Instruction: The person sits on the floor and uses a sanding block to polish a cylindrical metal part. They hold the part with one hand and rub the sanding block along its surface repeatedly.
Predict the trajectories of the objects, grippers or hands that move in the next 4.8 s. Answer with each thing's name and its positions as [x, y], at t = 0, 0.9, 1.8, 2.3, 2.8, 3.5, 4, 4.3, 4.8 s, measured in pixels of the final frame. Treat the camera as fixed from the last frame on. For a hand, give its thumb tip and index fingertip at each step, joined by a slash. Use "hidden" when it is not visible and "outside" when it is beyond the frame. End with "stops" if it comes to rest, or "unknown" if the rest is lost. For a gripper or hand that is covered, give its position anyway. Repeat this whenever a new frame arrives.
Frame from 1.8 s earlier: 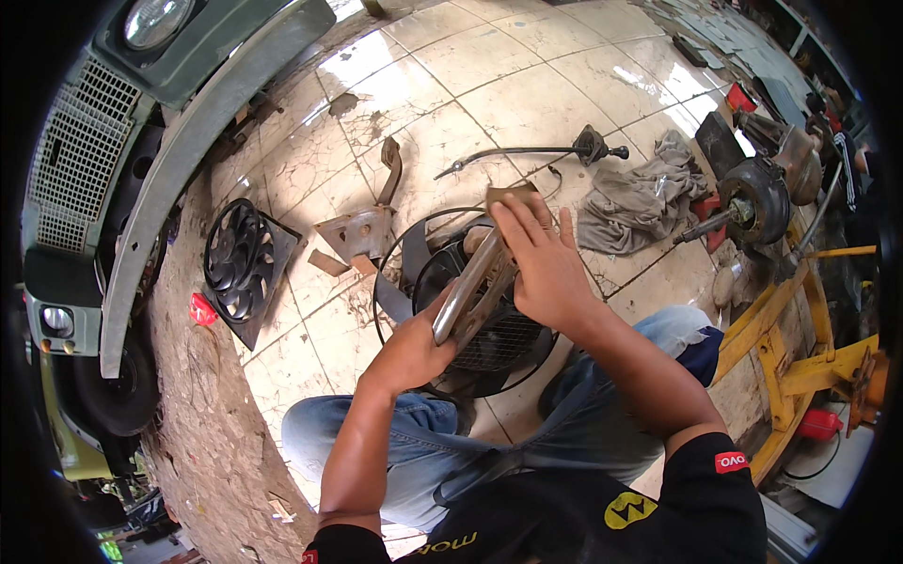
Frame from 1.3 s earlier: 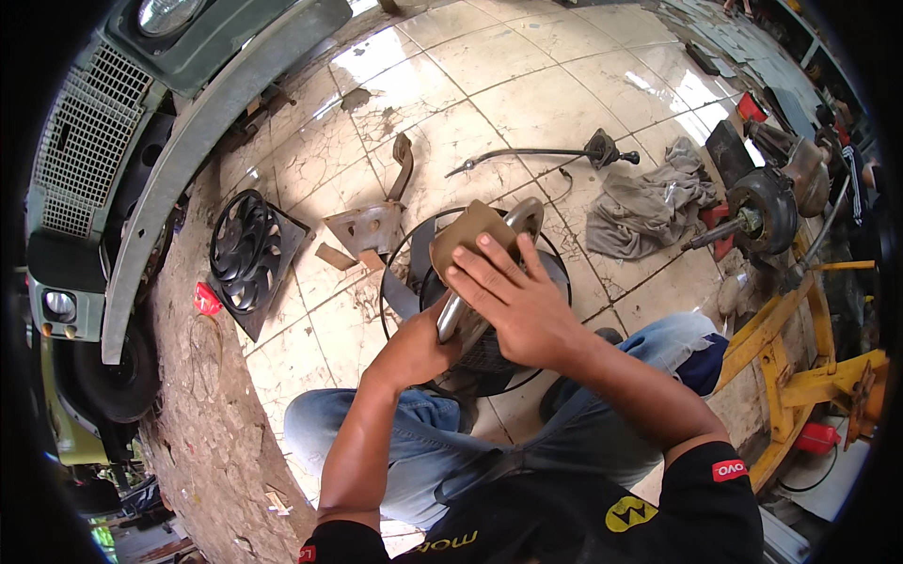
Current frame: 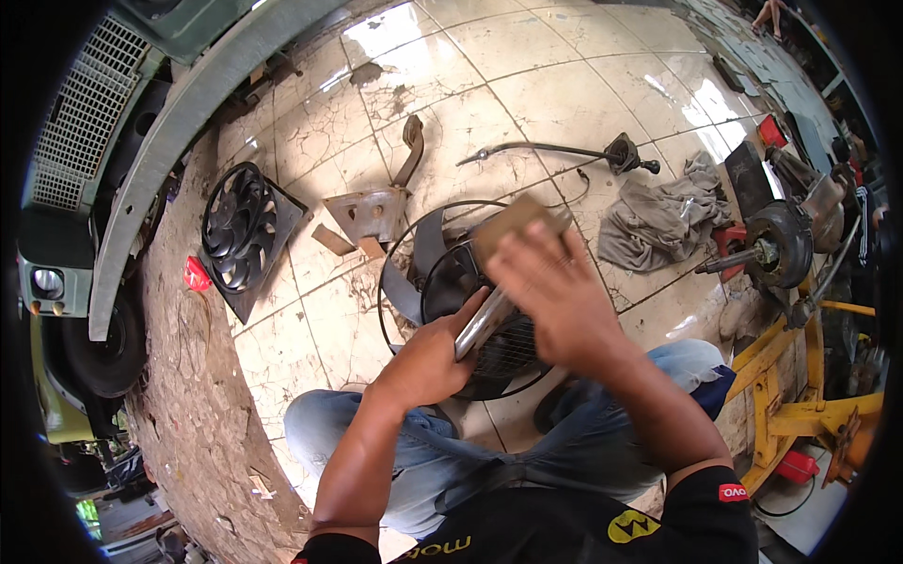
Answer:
round metal plate with shiny rim: [497, 307] [497, 310] [493, 302] [519, 288] [507, 290] [502, 293] [491, 305] [488, 306] [502, 291]
brown sandpaper pad: [514, 235] [527, 226] [496, 242] [550, 211] [532, 209] [549, 209] [489, 254] [489, 251] [548, 208]
left hand: [468, 356]/[483, 287] [472, 365]/[479, 296] [481, 330]/[481, 297] [484, 334]/[493, 295] [476, 340]/[483, 304] [463, 346]/[477, 301] stops
right hand: [543, 309]/[501, 255] [547, 302]/[497, 245] [536, 298]/[493, 250] [568, 262]/[538, 211] [561, 274]/[515, 226] [546, 271]/[519, 213] [523, 306]/[487, 256] [535, 317]/[489, 255] [550, 281]/[527, 218]

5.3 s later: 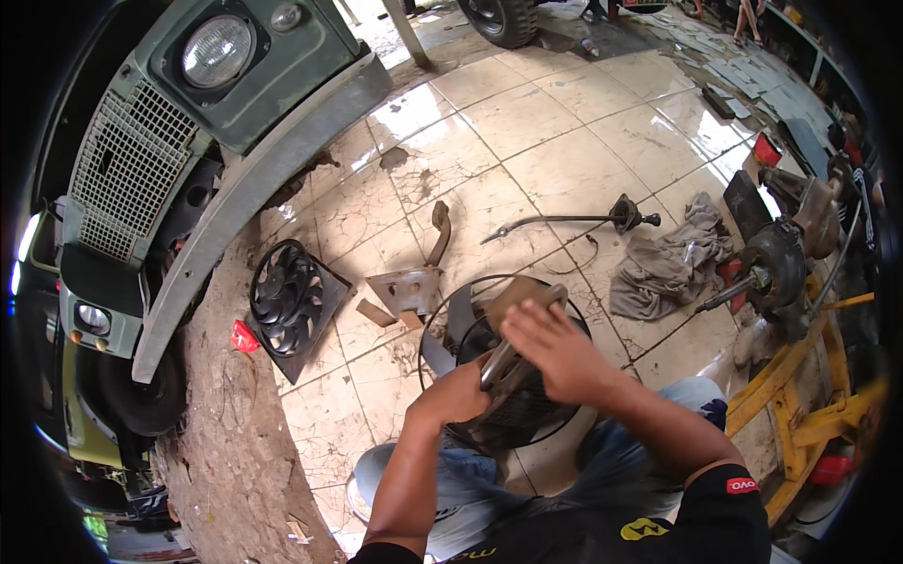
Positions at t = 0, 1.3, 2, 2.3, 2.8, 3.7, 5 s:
brown sandpaper pad: [518, 305] [531, 298] [557, 290] [554, 285] [507, 325] [547, 292] [523, 297]
right hand: [552, 361]/[515, 318] [541, 353]/[522, 312] [555, 341]/[538, 294] [555, 343]/[532, 294] [534, 363]/[509, 320] [548, 347]/[526, 305] [548, 339]/[529, 289]

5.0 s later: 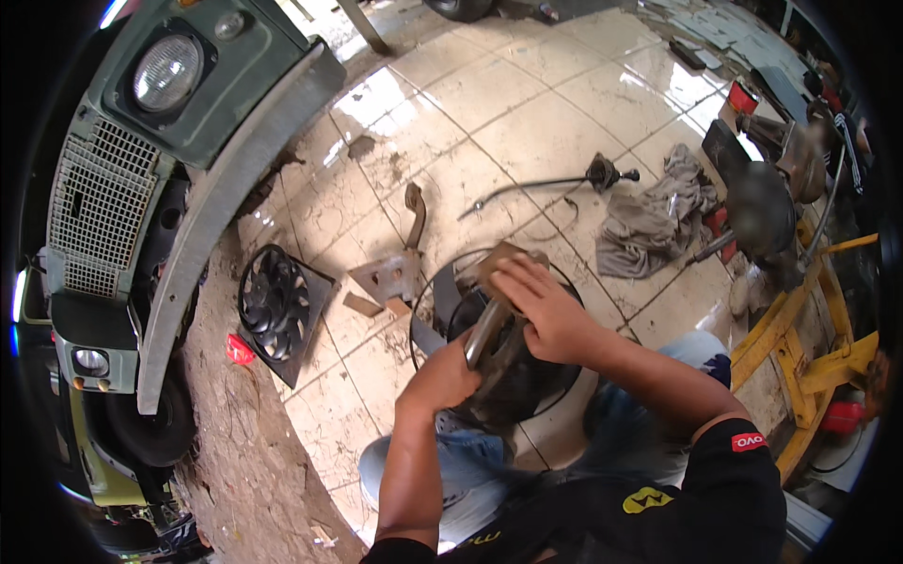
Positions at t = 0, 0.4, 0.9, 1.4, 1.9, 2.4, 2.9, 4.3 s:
brown sandpaper pad: [505, 269] [494, 271] [499, 272] [499, 269] [514, 253] [529, 247] [491, 276] [505, 262]
right hand: [537, 309]/[509, 260] [530, 314]/[501, 269] [531, 318]/[494, 277] [533, 318]/[501, 276] [532, 308]/[515, 258] [539, 296]/[520, 243] [528, 314]/[506, 270] [538, 315]/[511, 266]

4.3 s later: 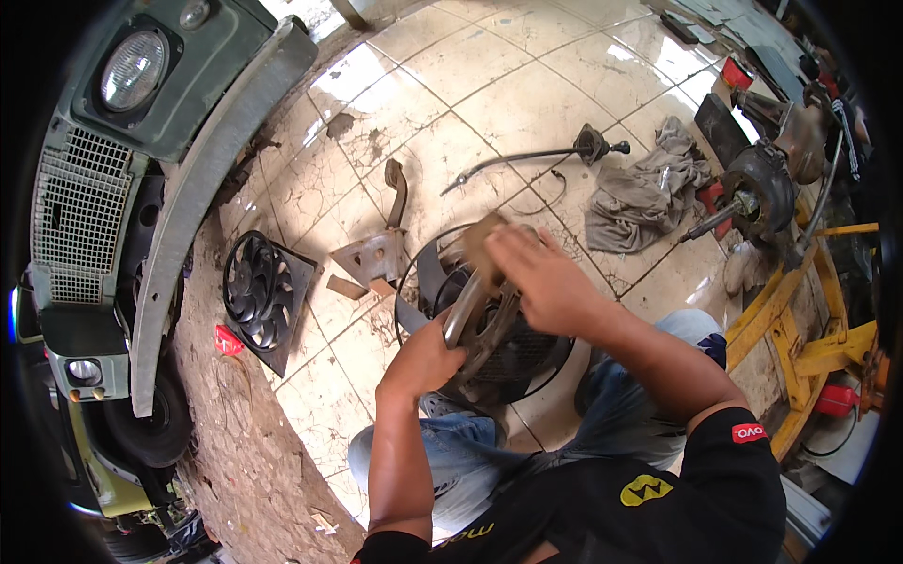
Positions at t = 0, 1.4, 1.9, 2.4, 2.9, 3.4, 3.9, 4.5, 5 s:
round metal plate with shiny rim: [481, 306] [479, 322] [488, 308] [478, 323] [485, 325] [488, 309] [486, 326] [486, 317] [482, 318]
brown sandpaper pad: [485, 243] [476, 267] [508, 224] [481, 266] [467, 291] [495, 244] [475, 273] [496, 241] [472, 277]
right hand: [522, 297]/[491, 247] [508, 301]/[483, 244] [516, 292]/[491, 238] [513, 299]/[471, 256] [504, 311]/[465, 271] [515, 294]/[481, 248] [502, 305]/[476, 255] [505, 297]/[475, 253] [506, 315]/[465, 281]

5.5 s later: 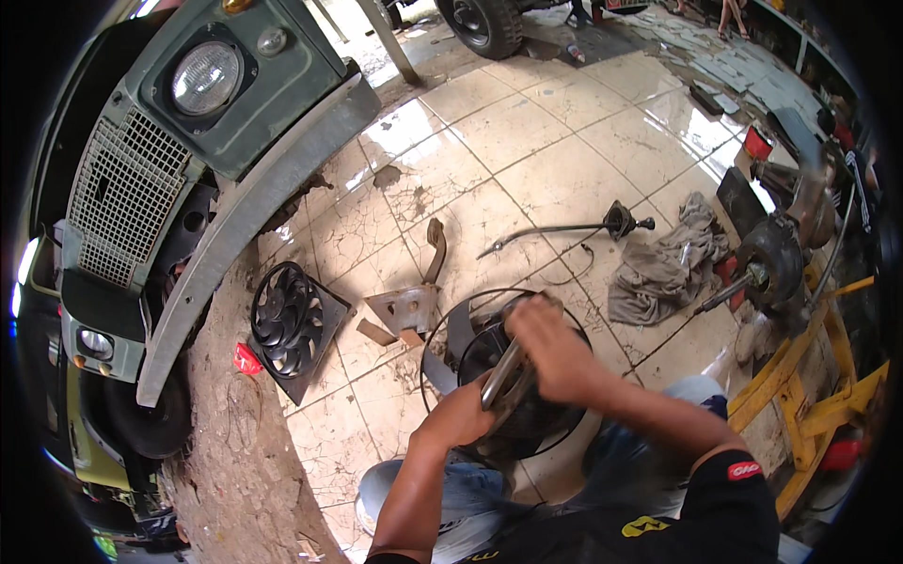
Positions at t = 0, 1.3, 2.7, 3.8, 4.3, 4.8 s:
brown sandpaper pad: [529, 312] [517, 325] [535, 304] [546, 299] [509, 322] [553, 298]
right hand: [540, 357]/[517, 312] [541, 368]/[515, 318] [546, 353]/[523, 313] [554, 339]/[545, 292] [541, 352]/[517, 313] [552, 338]/[542, 295]

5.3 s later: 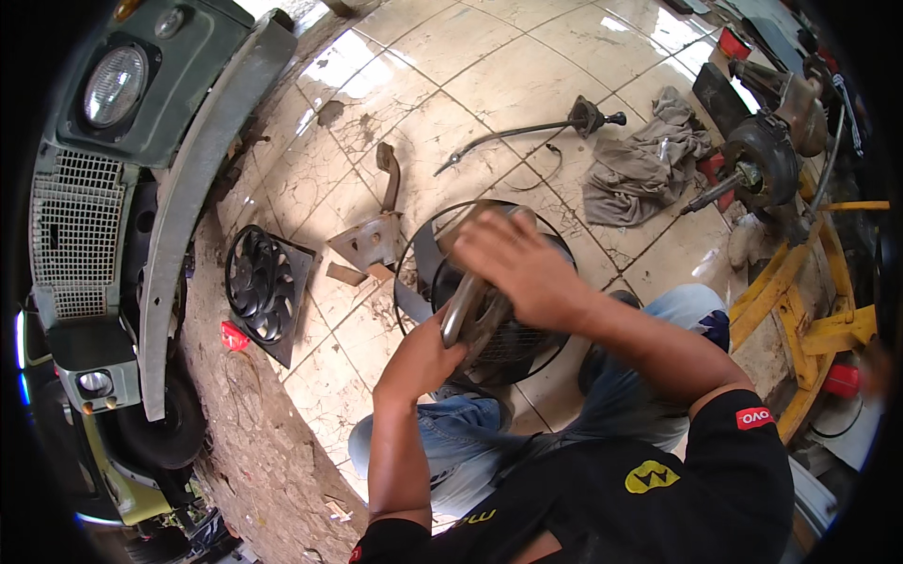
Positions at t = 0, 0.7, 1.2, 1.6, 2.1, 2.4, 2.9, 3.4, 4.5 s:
brown sandpaper pad: [476, 237] [488, 231] [485, 237] [481, 234] [500, 214] [490, 219] [474, 237] [496, 212] [471, 257]
left hand: [472, 348]/[467, 298] [470, 361]/[464, 318] [469, 355]/[471, 302] [469, 352]/[471, 302] [473, 344]/[467, 295] [475, 342]/[467, 295] [474, 344]/[467, 297] [479, 342]/[473, 298] [475, 339]/[471, 292]
right hand: [516, 277]/[474, 232] [524, 276]/[488, 235] [512, 289]/[477, 245] [511, 293]/[466, 249] [520, 280]/[474, 235] [520, 283]/[474, 239] [514, 295]/[467, 253] [518, 285]/[473, 242] [512, 296]/[468, 258]

